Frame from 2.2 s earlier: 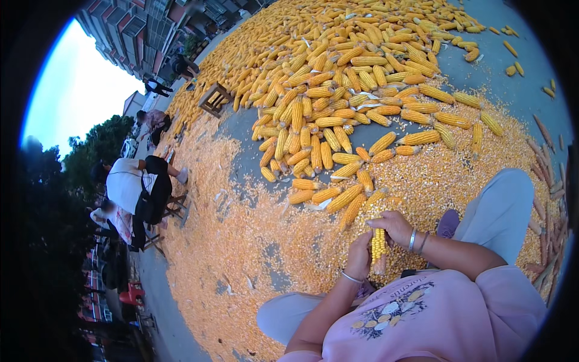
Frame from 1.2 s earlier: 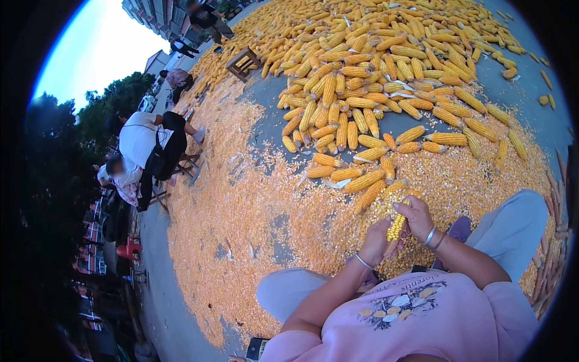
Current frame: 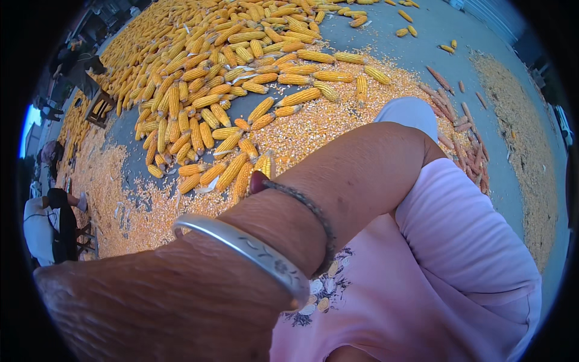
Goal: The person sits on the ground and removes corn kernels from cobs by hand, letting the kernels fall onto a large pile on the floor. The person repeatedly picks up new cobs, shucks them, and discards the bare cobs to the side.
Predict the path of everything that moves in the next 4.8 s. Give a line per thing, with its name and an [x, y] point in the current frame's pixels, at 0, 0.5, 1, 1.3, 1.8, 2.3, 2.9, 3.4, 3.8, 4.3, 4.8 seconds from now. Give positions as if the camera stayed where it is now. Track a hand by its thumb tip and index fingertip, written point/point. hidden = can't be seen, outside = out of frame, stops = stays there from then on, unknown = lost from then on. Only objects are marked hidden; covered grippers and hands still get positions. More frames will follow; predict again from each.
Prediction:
partly shelled corn cob: [266, 170] [286, 150] [292, 131] [298, 128] [303, 127] [319, 138] [337, 133] [348, 133] [344, 134] [355, 136] [352, 134]
left hand: [246, 183]/[262, 185] [263, 146]/[284, 149] [275, 137]/[298, 137] [276, 135]/[293, 138] [284, 126]/[300, 127] [305, 128]/[314, 136] [334, 127]/[328, 141] [342, 125]/[344, 140] [320, 122]/[333, 140] [354, 122]/[352, 137] [346, 123]/[353, 139]
right hand: outside/[168, 360] [219, 356]/[217, 339] outside/[229, 350] outside/[258, 348] [300, 128]/[315, 110] [312, 119]/[319, 120] [327, 113]/[336, 123] [342, 114]/[348, 119] [337, 112]/[344, 117] [356, 106]/[355, 126] [354, 110]/[355, 125]

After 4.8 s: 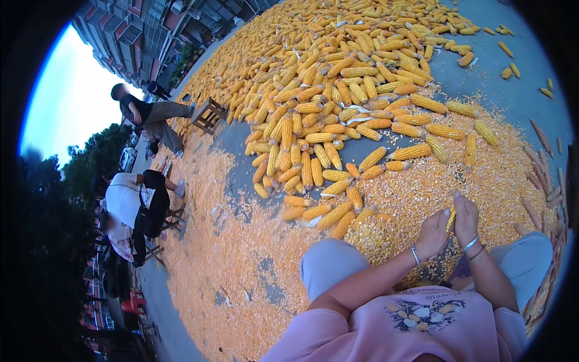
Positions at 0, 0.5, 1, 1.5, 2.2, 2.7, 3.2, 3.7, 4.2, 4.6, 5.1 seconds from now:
partly shelled corn cob: [451, 220] [440, 230] [436, 226] [433, 227] [429, 228] [428, 234] [432, 228] [432, 234] [429, 231] [429, 231] [438, 221]
left hand: [447, 210]/[450, 225] [442, 205]/[447, 222] [436, 200]/[444, 218] [431, 200]/[441, 222] [429, 198]/[438, 218] [433, 204]/[440, 222] [433, 206]/[444, 217] [438, 199]/[442, 215] [428, 202]/[434, 214] [424, 206]/[434, 211] [437, 206]/[440, 222]
right hand: [459, 194]/[456, 209] [456, 194]/[451, 216] [452, 194]/[445, 213] [446, 201]/[441, 215] [439, 204]/[434, 206] [438, 209]/[438, 216] [446, 198]/[441, 211] [443, 198]/[437, 210] [442, 205]/[440, 211] [442, 199]/[439, 209] [453, 191]/[448, 203]

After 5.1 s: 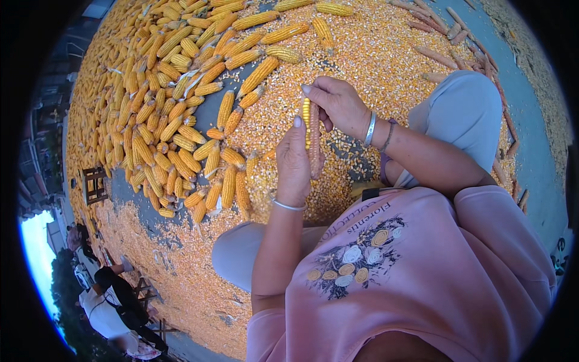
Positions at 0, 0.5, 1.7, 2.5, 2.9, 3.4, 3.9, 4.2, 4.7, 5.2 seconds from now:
partly shelled corn cob: [310, 132] [311, 130] [310, 131] [317, 158] [313, 158] [315, 125] [494, 47] hidden hidden hidden
left hand: [294, 118]/[316, 130] [297, 120]/[313, 129] [297, 120]/[314, 128] [292, 121]/[310, 130] [282, 125]/[306, 133] [277, 125]/[282, 123] [293, 129]/[296, 129] [295, 129]/[299, 129] [281, 138]/[288, 136] [275, 137]/[284, 137]
right hand: [304, 88]/[311, 104] [307, 83]/[313, 104] [305, 89]/[316, 107] [297, 116]/[308, 125] [298, 114]/[310, 122] [304, 101]/[319, 98] [490, 25]/[494, 22] [380, 19]/[388, 15] [304, 61]/[299, 59] [300, 68]/[296, 68]

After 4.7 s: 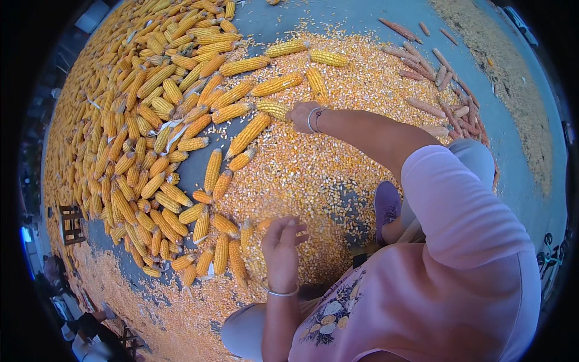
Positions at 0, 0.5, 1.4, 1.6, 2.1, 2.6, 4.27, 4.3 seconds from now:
corn ear with grey patches: [274, 110] [282, 109] [296, 234] [309, 245] [316, 220] [248, 161] [251, 147] [251, 147]
left hand: [291, 224]/[297, 219] [285, 223]/[293, 222] [283, 240]/[292, 227] [298, 254]/[299, 245] [289, 248]/[287, 239] [292, 223]/[286, 224] [299, 229]/[272, 207] [298, 229]/[272, 208]
right hand: [300, 121]/[293, 117] [293, 127]/[289, 126] [322, 232]/[298, 212] [333, 246]/[309, 227] [320, 208]/[317, 218] [265, 182]/[269, 182] [329, 70]/[332, 71] [334, 65]/[338, 65]

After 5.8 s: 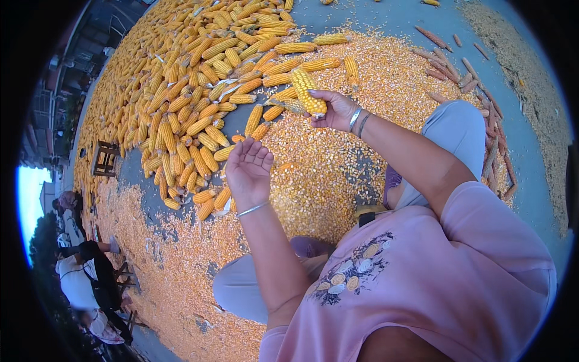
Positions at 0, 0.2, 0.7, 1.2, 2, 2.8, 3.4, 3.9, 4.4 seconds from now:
yellow corn ear: [308, 92] [303, 122] [337, 120] [339, 120] [336, 119] [328, 119] [326, 132] stops
left hand: [236, 143]/[249, 139] [260, 146]/[267, 145] [316, 141]/[330, 141] [322, 138]/[313, 129] [319, 141]/[311, 125] [307, 141]/[298, 124] [315, 145]/[306, 132] [306, 141]/[302, 130] [312, 149]/[303, 129]
right hand: [310, 91]/[306, 100] [307, 113]/[297, 123] [337, 125]/[317, 122] [350, 99]/[344, 100] [345, 131]/[333, 115] [353, 115]/[329, 111] [335, 126]/[325, 128] stops

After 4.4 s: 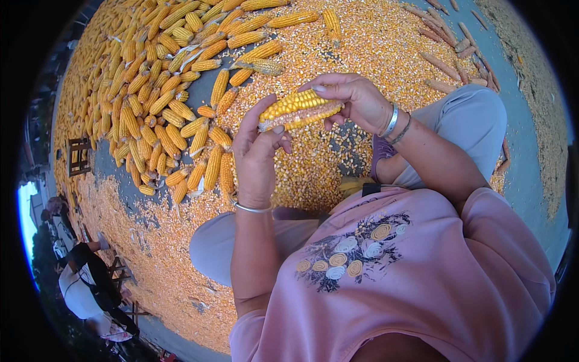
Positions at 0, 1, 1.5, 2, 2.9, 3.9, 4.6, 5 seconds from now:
yellow corn ear: [299, 110] [299, 109] [302, 109] [300, 112] [297, 112] [299, 121] [308, 127] [311, 129]
left hand: [285, 127]/[273, 99] [284, 117]/[273, 99] [260, 109]/[272, 96] [254, 111]/[271, 103] [240, 112]/[265, 100] [288, 120]/[278, 104] [303, 125]/[297, 116] [307, 129]/[298, 117]
right hand: [318, 89]/[306, 94] [316, 84]/[306, 92] [318, 81]/[313, 101] [315, 84]/[314, 106] [314, 86]/[307, 111] [297, 101]/[307, 125] [303, 101]/[307, 124] [298, 109]/[303, 129]

